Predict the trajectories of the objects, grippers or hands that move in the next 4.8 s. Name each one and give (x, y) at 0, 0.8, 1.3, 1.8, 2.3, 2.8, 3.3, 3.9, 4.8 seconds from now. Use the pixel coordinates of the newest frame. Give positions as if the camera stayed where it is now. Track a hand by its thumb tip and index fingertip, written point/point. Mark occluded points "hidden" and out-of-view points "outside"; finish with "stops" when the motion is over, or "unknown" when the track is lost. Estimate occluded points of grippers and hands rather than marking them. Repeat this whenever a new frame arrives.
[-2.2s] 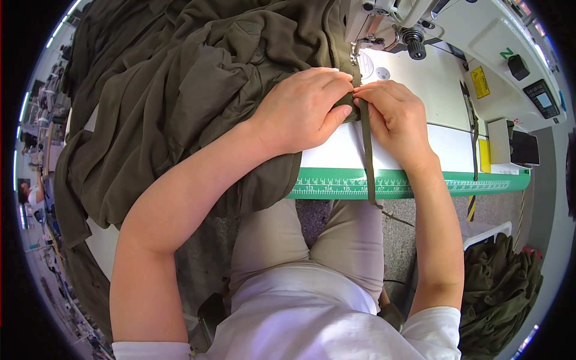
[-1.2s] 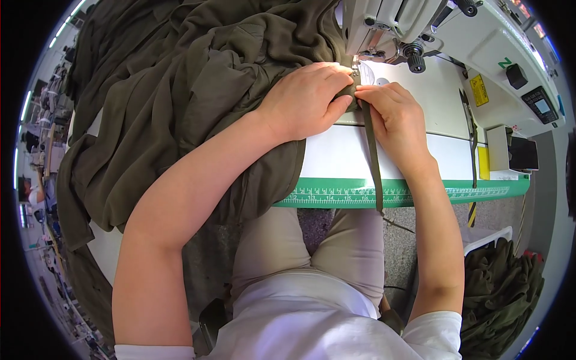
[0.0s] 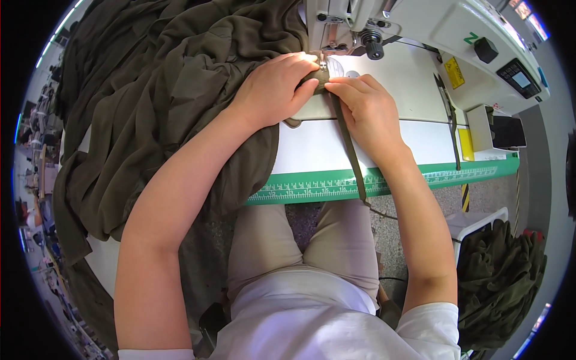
olive green garment: (184, 103) (187, 147) (190, 162) (197, 165) (198, 167) (163, 168) (154, 143) (182, 117) (84, 147)
narrow olive fabric tape: (351, 153) (341, 219) (332, 212) (334, 213) (340, 210) (310, 245) (319, 233) stops
black thread snips: (441, 85) (440, 96) (399, 158) (339, 201) (331, 197) (417, 120) (438, 124) stops
left hand: (313, 83)/(313, 68) (310, 216)/(317, 195) (321, 226)/(324, 221) (322, 227)/(328, 223) (327, 231)/(331, 228) (257, 254)/(239, 242) (66, 167)/(73, 159) (116, 122)/(112, 108) unknown
right hand: (343, 99)/(331, 86) (442, 108)/(447, 97) (399, 168)/(399, 155) (347, 205)/(349, 188) (341, 201)/(346, 189) (402, 130)/(413, 99) (211, 195)/(189, 137) (221, 145)/(216, 105) (152, 203)/(138, 160)

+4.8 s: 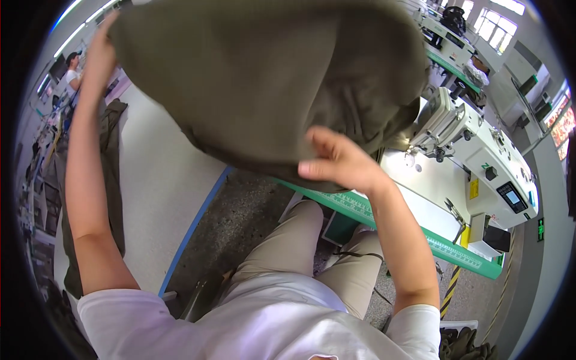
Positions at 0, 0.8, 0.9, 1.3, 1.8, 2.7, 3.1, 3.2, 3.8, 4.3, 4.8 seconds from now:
olive green garment: (275, 90) (272, 152) (270, 152) (192, 121) (270, 171) (271, 167) (269, 169) (264, 189) (283, 183) (277, 174) (273, 172)
black thread snips: (454, 211) (454, 211) (454, 211) (454, 211) (454, 211) (454, 211) (454, 211) (454, 211) (454, 211) (451, 205) (385, 190)
small metal zipper slider: hidden hidden hidden hidden hidden hidden hidden hidden (379, 200) (376, 172) (376, 173)
left hand: (128, 36)/(128, 20) (174, 141)/(182, 138) (179, 132)/(191, 126) (121, 106)/(123, 104) (277, 45)/(272, 45) (338, 187)/(344, 175) (339, 181)/(351, 178) (332, 177)/(346, 177) (374, 199)/(371, 188) (365, 173)/(366, 176) (365, 175)/(366, 174)
right hand: (313, 160)/(308, 133) (389, 185)/(390, 141) (379, 177)/(364, 140) (279, 201)/(265, 175) (338, 298)/(339, 278) (365, 210)/(354, 200) (358, 202)/(362, 208) (364, 200)/(367, 204) (384, 199)/(385, 193) (455, 214)/(458, 209) (381, 199)/(376, 198)

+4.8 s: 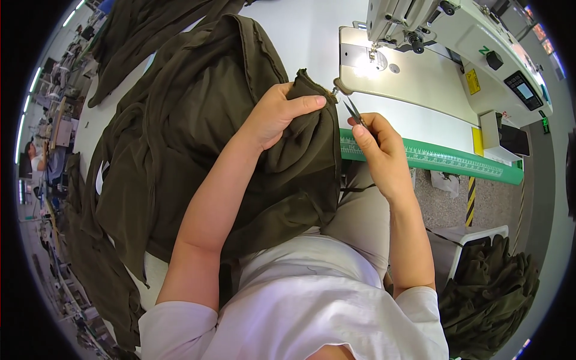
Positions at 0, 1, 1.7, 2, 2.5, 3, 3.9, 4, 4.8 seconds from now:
olive green garment: (212, 144) (211, 147) (211, 148) (211, 147) (211, 147) (212, 148) (213, 147) (213, 146) (236, 125)
black thread snips: (354, 112) (342, 105) (342, 102) (342, 105) (348, 105) (343, 105) (454, 107) stops
small metal zipper slider: (335, 92) (334, 94) (336, 95) (337, 94) (338, 95) (337, 95) (355, 125) (355, 125) hidden
left hand: (321, 100)/(326, 98) (322, 102)/(327, 98) (324, 103)/(328, 99) (323, 102)/(328, 99) (323, 102)/(328, 98) (323, 103)/(327, 100) (310, 96)/(319, 86) (309, 99)/(317, 88) (342, 93)/(342, 76)
right hand: (354, 123)/(349, 124) (340, 115)/(340, 124) (340, 109)/(338, 124) (345, 107)/(341, 126) (353, 113)/(352, 130) (344, 109)/(346, 127) (446, 112)/(456, 97) (410, 112)/(418, 89) (349, 192)/(336, 184)

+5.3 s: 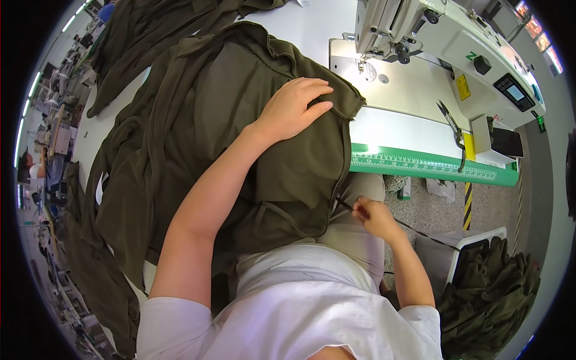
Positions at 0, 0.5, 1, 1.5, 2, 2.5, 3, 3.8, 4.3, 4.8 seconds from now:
olive green garment: (220, 139) (215, 143) (215, 143) (219, 141) (223, 137) (225, 139) (228, 138) (228, 139) (231, 136) (230, 122)
narrow olive fabric tape: (347, 206) (403, 216) (361, 221) (345, 183) (376, 162) (345, 155) (347, 164) (347, 164) (366, 151) (367, 147)
left hand: (330, 107)/(330, 91) (354, 224)/(348, 234) (344, 214)/(336, 205) (356, 99)/(349, 81) (344, 96)/(341, 91) (343, 94)/(345, 87) (343, 94)/(344, 87) (345, 101)/(344, 93) (351, 85)/(345, 72) (338, 101)/(340, 95)
right hand: (356, 214)/(357, 212) (466, 219)/(465, 224) (375, 229)/(377, 199) (350, 179)/(342, 178) (383, 127)/(369, 131) (336, 126)/(338, 124) (341, 115)/(342, 117) (346, 121)/(347, 122) (365, 107)/(353, 101) (365, 110)/(354, 104)

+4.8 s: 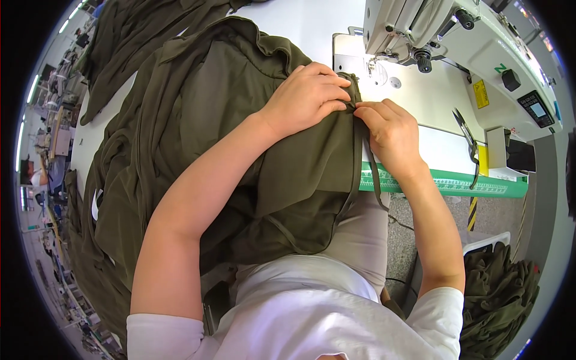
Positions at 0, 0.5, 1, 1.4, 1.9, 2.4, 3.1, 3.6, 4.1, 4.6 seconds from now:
olive green garment: (220, 135) (235, 122) (237, 117) (239, 115) (237, 114) (239, 115) (238, 113) (238, 111) (235, 110) (241, 140)
narrow olive fabric tape: (374, 171) (386, 161) (386, 162) (386, 162) (386, 161) (388, 162) (386, 164) (385, 165) (385, 166) (387, 159)
left hand: (342, 107)/(345, 100) (358, 84)/(359, 80) (356, 85)/(365, 81) (357, 83)/(363, 78) (358, 81)/(363, 78) (357, 85)/(360, 85) (355, 79)/(359, 79) (354, 72)/(359, 74) (350, 64)/(356, 64) (187, 138)/(183, 109)
right hand: (373, 119)/(361, 112) (385, 99)/(375, 91) (386, 99)/(373, 90) (385, 96)/(372, 86) (383, 96)/(373, 86) (386, 95)/(376, 86) (384, 100)/(377, 92) (382, 98)/(375, 90) (382, 95)/(373, 85) (365, 211)/(367, 201)

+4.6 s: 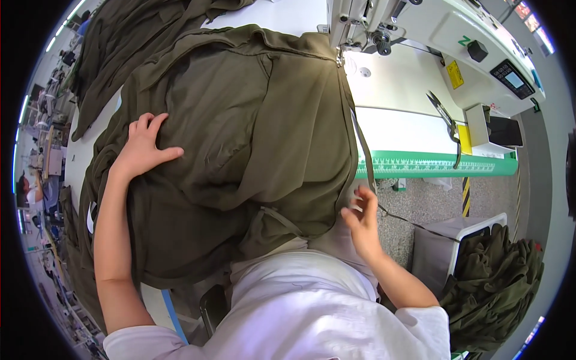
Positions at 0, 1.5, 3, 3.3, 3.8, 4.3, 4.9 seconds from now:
olive green garment: (225, 144) (218, 148) (221, 150) (218, 147) (221, 141) (220, 121) (226, 115)
narrow olive fabric tape: (365, 148) (356, 196) (330, 205) (331, 209) (352, 159) (347, 163) (348, 157)
left hand: (172, 145)/(167, 118) (331, 173)/(336, 146) (317, 184)/(329, 178) (324, 190)/(335, 183) (345, 191)/(357, 179) (334, 112)/(339, 90) (333, 109)/(336, 93)
right hand: (349, 201)/(350, 191) (357, 277)/(332, 271) (353, 168)/(337, 142) (355, 151)/(345, 139) (357, 151)/(357, 149) (359, 155)/(361, 153) (358, 149)/(360, 147)

